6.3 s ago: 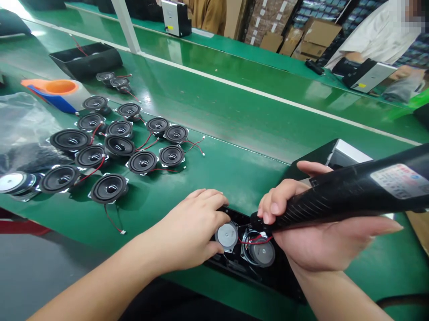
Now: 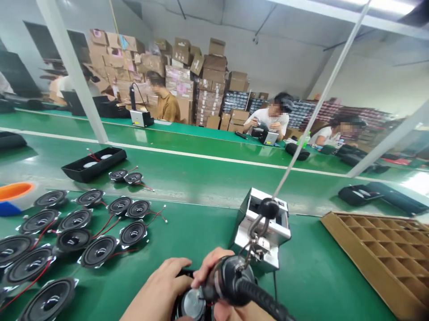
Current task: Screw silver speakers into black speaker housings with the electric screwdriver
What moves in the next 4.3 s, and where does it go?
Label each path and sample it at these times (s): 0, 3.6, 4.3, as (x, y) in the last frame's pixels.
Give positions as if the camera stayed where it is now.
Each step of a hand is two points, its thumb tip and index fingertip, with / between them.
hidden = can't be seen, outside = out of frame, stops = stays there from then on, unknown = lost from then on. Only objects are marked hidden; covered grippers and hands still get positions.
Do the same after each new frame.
black housing with two speakers: (194, 303) (224, 316) (209, 316)
left hand: outside/(199, 292) outside/(200, 305) outside/(183, 265)

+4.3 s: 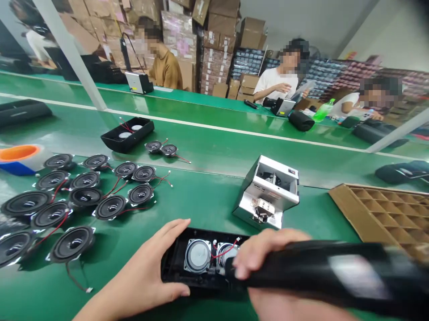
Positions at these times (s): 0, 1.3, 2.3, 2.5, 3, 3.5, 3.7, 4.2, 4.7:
black electric screwdriver: hidden hidden (221, 202) (226, 202) (229, 199) (338, 176) (331, 177) (322, 176) (319, 179)
black housing with two speakers: (211, 260) (232, 264) (223, 264) (223, 261) (228, 261) (235, 261) stops
left hand: (183, 284)/(187, 221) (215, 303)/(204, 220) (217, 303)/(207, 221) (217, 303)/(207, 220) (213, 296)/(205, 220) (212, 288)/(202, 218) (213, 290)/(202, 219) stops

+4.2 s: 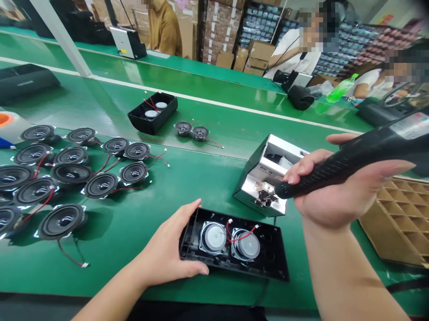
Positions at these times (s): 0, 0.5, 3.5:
black electric screwdriver: (355, 156) (348, 160) outside
black housing with two speakers: (233, 244) (234, 245) (210, 243)
left hand: (209, 273)/(199, 202) (209, 274)/(200, 202) (208, 292)/(201, 204)
right hand: (413, 149)/(331, 138) (424, 148)/(332, 142) outside/(204, 267)

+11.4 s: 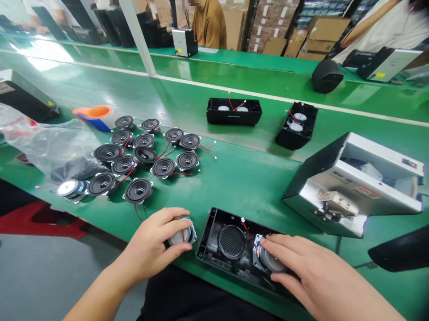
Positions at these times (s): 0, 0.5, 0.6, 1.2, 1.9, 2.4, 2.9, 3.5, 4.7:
black electric screwdriver: (402, 250) (402, 250) (402, 250) (402, 250) (402, 250) (402, 250) (402, 250) (402, 250) outside
black speaker housing: (245, 250) (245, 250) (245, 250) (245, 250) (245, 250) (245, 250) (245, 250) (245, 250) (259, 240)
silver speaker with red wire: (268, 255) (267, 254) (269, 255) (269, 253) (270, 252) (269, 253) (269, 252) (269, 253) (269, 238)
silver speaker with red wire: (181, 233) (184, 226) (222, 238) (234, 244) (237, 242) (236, 242) (236, 241) (237, 241) (236, 229)
left hand: (183, 240)/(191, 223) (187, 237)/(200, 216) (213, 251)/(229, 231) (228, 252)/(243, 238) (231, 254)/(245, 240) (227, 252)/(243, 241) (230, 253)/(242, 240) (229, 254)/(243, 239) (223, 243)/(264, 217)
right hand: (279, 268)/(258, 244) (284, 268)/(262, 246) (284, 268)/(262, 246) (282, 269)/(262, 251) (281, 269)/(264, 248) (281, 268)/(265, 248) (281, 268)/(265, 247) (280, 266)/(265, 247) outside

